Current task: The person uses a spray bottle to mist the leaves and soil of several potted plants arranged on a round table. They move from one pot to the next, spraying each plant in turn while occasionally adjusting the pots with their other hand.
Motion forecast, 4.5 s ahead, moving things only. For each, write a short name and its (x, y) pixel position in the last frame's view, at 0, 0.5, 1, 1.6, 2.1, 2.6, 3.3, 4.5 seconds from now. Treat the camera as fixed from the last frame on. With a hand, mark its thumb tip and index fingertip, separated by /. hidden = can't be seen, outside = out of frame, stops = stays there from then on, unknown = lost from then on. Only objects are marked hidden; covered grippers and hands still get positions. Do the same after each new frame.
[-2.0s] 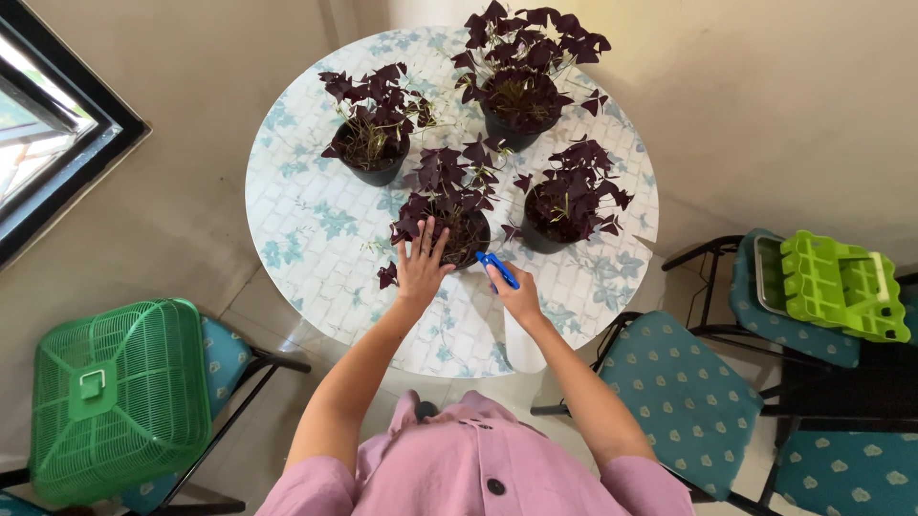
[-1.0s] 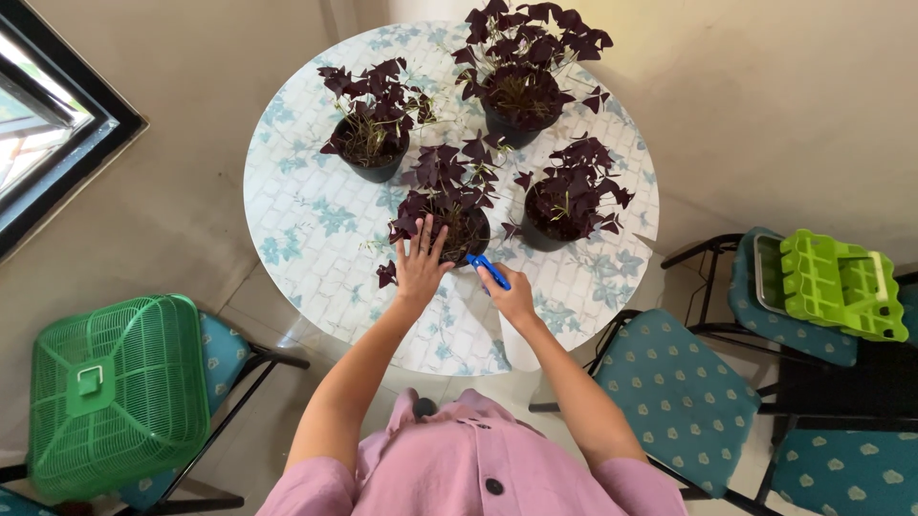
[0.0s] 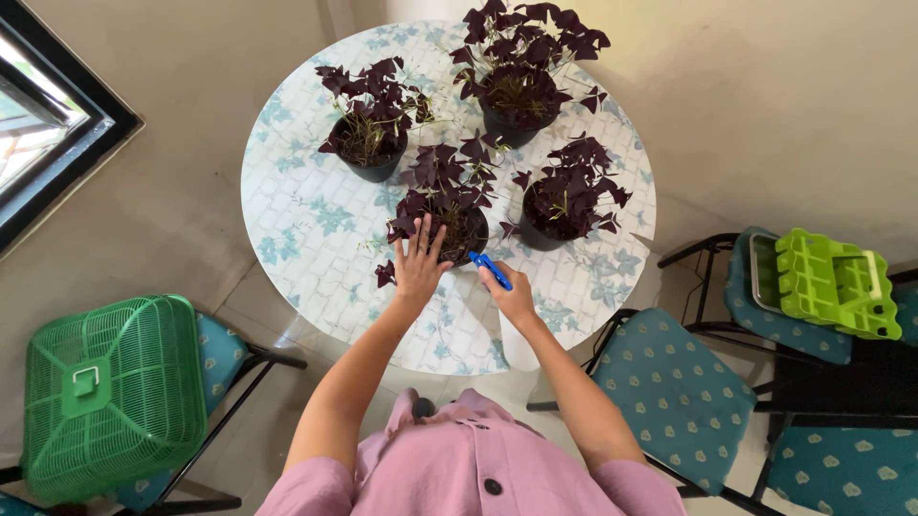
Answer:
right hand: (478, 269)/(481, 277) (482, 263)/(485, 267) (479, 264)/(482, 277) (480, 264)/(488, 281) (474, 267)/(479, 275) (491, 264)/(495, 280) (490, 268)/(494, 285) (499, 268)/(501, 280)

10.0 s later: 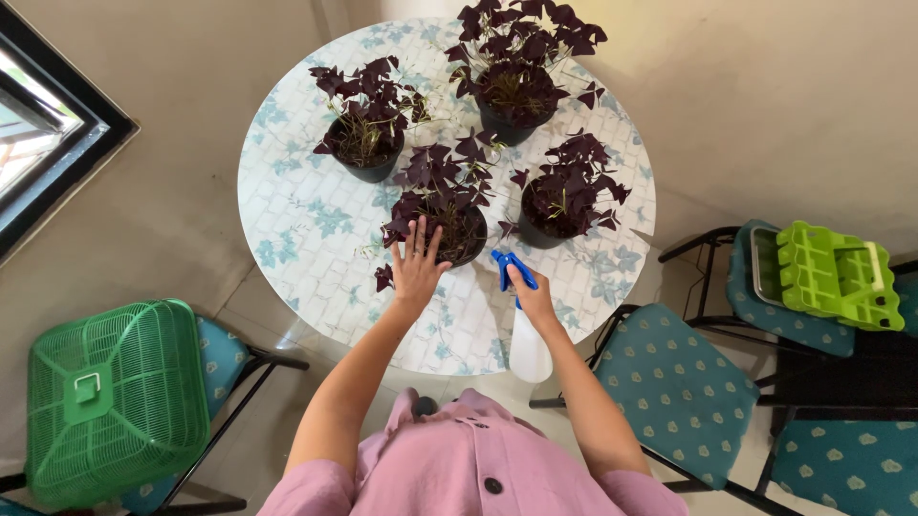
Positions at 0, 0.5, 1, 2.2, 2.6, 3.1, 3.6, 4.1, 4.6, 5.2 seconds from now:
purple-leaved plant in black pot: (449, 224) (449, 224) (449, 224) (449, 224) (449, 224) (449, 224) (449, 224) (446, 222) (435, 219) (423, 229)
left hand: (456, 259)/(442, 222) (455, 259)/(442, 222) (457, 259)/(443, 221) (456, 258)/(443, 222) (455, 259)/(442, 222) (445, 262)/(449, 228) (465, 318)/(476, 311) (453, 246)/(456, 257) (421, 248)/(399, 234) (384, 219)/(375, 211)
right hand: (505, 264)/(509, 286) (498, 266)/(502, 288) (493, 270)/(498, 288) (490, 272)/(499, 294) (489, 277)/(494, 293) (490, 279)/(493, 294) (514, 280)/(507, 287) (520, 284)/(516, 281) (527, 280)/(520, 281) (519, 281)/(512, 284)

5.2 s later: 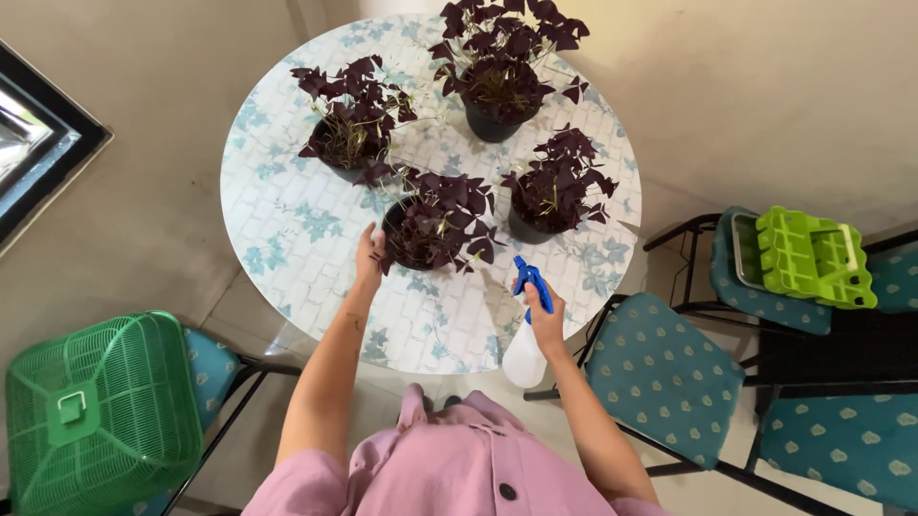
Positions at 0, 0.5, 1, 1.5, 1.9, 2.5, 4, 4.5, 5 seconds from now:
white spray bottle with blue trigger: (529, 322) (522, 305) (512, 305) (506, 304) (504, 306) (507, 302) stops
left hand: (382, 221)/(373, 213) (461, 303)/(470, 294) (448, 265)/(471, 253) (437, 284)/(439, 239) (435, 284)/(434, 239) stops
right hand: (524, 279)/(517, 282) (497, 267)/(498, 262) (481, 265)/(482, 260) (472, 269)/(475, 270) (467, 269)/(477, 279) (471, 264)/(476, 269) (472, 261)/(480, 275) (470, 263)/(473, 267) (478, 260)/(479, 260)

